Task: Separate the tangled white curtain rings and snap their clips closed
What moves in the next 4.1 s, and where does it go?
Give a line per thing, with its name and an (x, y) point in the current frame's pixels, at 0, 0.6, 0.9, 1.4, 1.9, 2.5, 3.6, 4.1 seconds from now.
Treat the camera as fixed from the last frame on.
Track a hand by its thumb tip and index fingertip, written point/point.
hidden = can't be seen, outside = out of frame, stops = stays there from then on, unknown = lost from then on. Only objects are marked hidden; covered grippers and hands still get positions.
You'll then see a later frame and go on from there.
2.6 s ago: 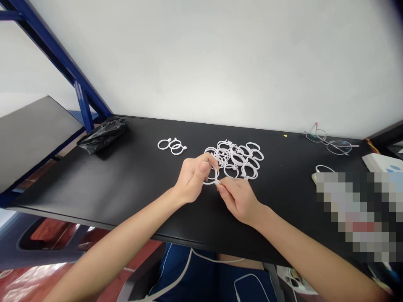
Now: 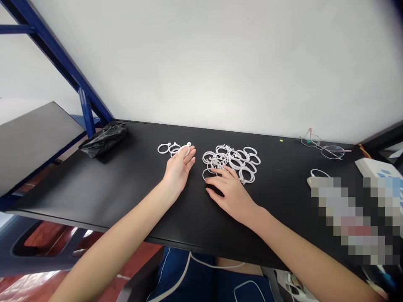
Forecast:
white curtain ring: (209, 175) (208, 178) (209, 175) (210, 174) (217, 167) (217, 174) (213, 174) (213, 178)
left hand: (190, 147)/(189, 147) (183, 148)/(185, 148) (187, 149)/(189, 150) (191, 152)/(193, 153) (211, 153)/(218, 155) (225, 161)/(229, 179) (228, 178)/(227, 170) (223, 174)/(220, 181)
right hand: (210, 187)/(205, 186) (214, 183)/(209, 187) (216, 181)/(210, 186) (217, 180)/(211, 185) (222, 176)/(216, 180) (227, 181)/(224, 177) (229, 181)/(228, 177) (228, 183)/(224, 186)

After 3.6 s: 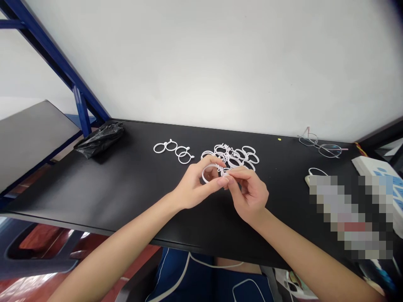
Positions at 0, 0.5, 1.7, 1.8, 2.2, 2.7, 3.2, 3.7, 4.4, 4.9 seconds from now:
white curtain ring: (211, 174) (211, 177) (212, 175) (212, 175) (211, 176) (212, 179) (212, 179) (212, 179) (171, 156) (166, 157)
left hand: (226, 178)/(225, 169) (221, 174)/(219, 181) (222, 170)/(222, 178) (221, 169)/(222, 177) (219, 170)/(219, 180) (221, 174)/(218, 183) (221, 172)/(216, 187) (220, 172)/(217, 184) (179, 149)/(181, 152) (181, 149)/(182, 150)
right hand: (228, 180)/(226, 177) (226, 183)/(223, 185) (228, 181)/(222, 191) (228, 181)/(222, 191) (228, 183)/(224, 191) (230, 186)/(224, 194) (230, 187)/(224, 196) (230, 184)/(225, 194) (224, 175)/(220, 178) (218, 176)/(214, 176)

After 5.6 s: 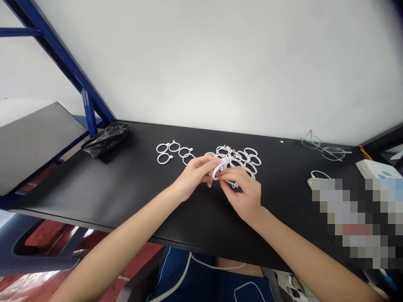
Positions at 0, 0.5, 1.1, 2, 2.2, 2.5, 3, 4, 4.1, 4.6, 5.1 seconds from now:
white curtain ring: (219, 169) (219, 172) (225, 173) (223, 181) (221, 181) (220, 181) (222, 181) (223, 172) (222, 170) (220, 167) (221, 167)
left hand: (220, 158)/(218, 170) (222, 163)/(226, 162) (222, 166)/(221, 165) (227, 172)/(228, 172) (226, 171)/(230, 170) (226, 171)/(231, 169) (226, 169)/(230, 170) (232, 184)/(230, 167) (231, 185)/(229, 165) (229, 182)/(226, 158) (229, 179)/(227, 157)
right hand: (223, 177)/(218, 182) (222, 178)/(217, 183) (230, 178)/(226, 176) (228, 178)/(224, 175) (228, 176)/(224, 178) (227, 176)/(225, 178) (230, 175)/(226, 177) (236, 175)/(235, 173) (235, 175)/(235, 171) (236, 172)/(232, 166) (234, 172)/(231, 166)

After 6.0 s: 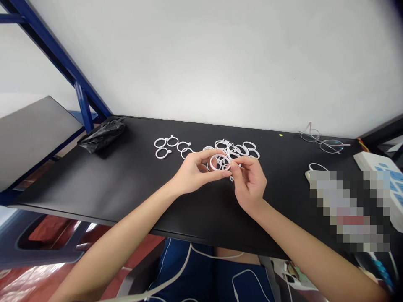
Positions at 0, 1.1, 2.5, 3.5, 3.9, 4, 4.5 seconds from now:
right hand: (233, 166)/(232, 164) (232, 166)/(231, 164) (231, 167)/(230, 166) (231, 167)/(231, 169) (231, 167)/(232, 171) (231, 168)/(231, 171) (240, 171)/(232, 172)

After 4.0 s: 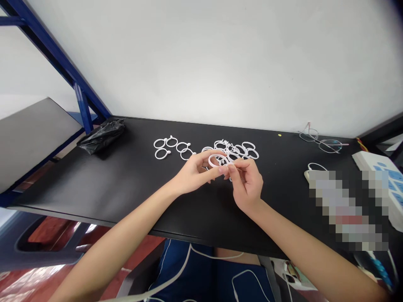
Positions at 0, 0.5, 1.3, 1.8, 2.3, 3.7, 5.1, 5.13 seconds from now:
white curtain ring: (218, 161) (218, 167) (215, 189) (216, 195) (215, 195) (176, 155) stops
white curtain ring: hidden hidden (212, 165) (212, 165) (212, 165) (212, 165) (214, 174) (214, 174)
left hand: (226, 169)/(228, 157) (229, 178)/(227, 160) (234, 214)/(227, 181) (231, 215)/(230, 190) (232, 215)/(228, 193) (182, 148)/(193, 143) (211, 166)/(221, 164) (211, 165)/(221, 164)
right hand: (229, 168)/(230, 171) (239, 171)/(231, 172) (234, 196)/(227, 197) (234, 204)/(234, 213) (233, 203)/(235, 213) (229, 182)/(231, 187) (230, 175)/(231, 185) (230, 175)/(231, 185)

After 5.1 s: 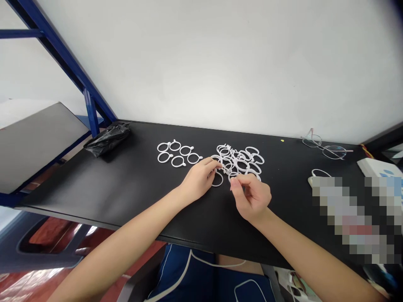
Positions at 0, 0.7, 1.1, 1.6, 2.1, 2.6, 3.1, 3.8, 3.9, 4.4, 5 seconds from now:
white curtain ring: (217, 179) (217, 177) (214, 176) (219, 175) (214, 165) (215, 163) (210, 167) (206, 173) (206, 173) (206, 174) (211, 170)
left hand: (213, 170)/(223, 169) (212, 172)/(221, 171) (209, 171)/(215, 167) (223, 171)/(217, 157) (223, 167)/(220, 169) (223, 166)/(225, 168) (221, 162)/(219, 163) (212, 151)/(211, 178) (212, 151)/(211, 178) (213, 152)/(209, 178) (218, 152)/(216, 174)
right hand: (232, 180)/(233, 190) (233, 180)/(233, 190) (232, 179)/(234, 190) (231, 177)/(231, 187) (222, 177)/(220, 167) (225, 173)/(222, 171) (220, 175)/(218, 174) (212, 186)/(215, 194) (212, 186)/(215, 194) (213, 186)/(217, 197) (219, 180)/(218, 188)

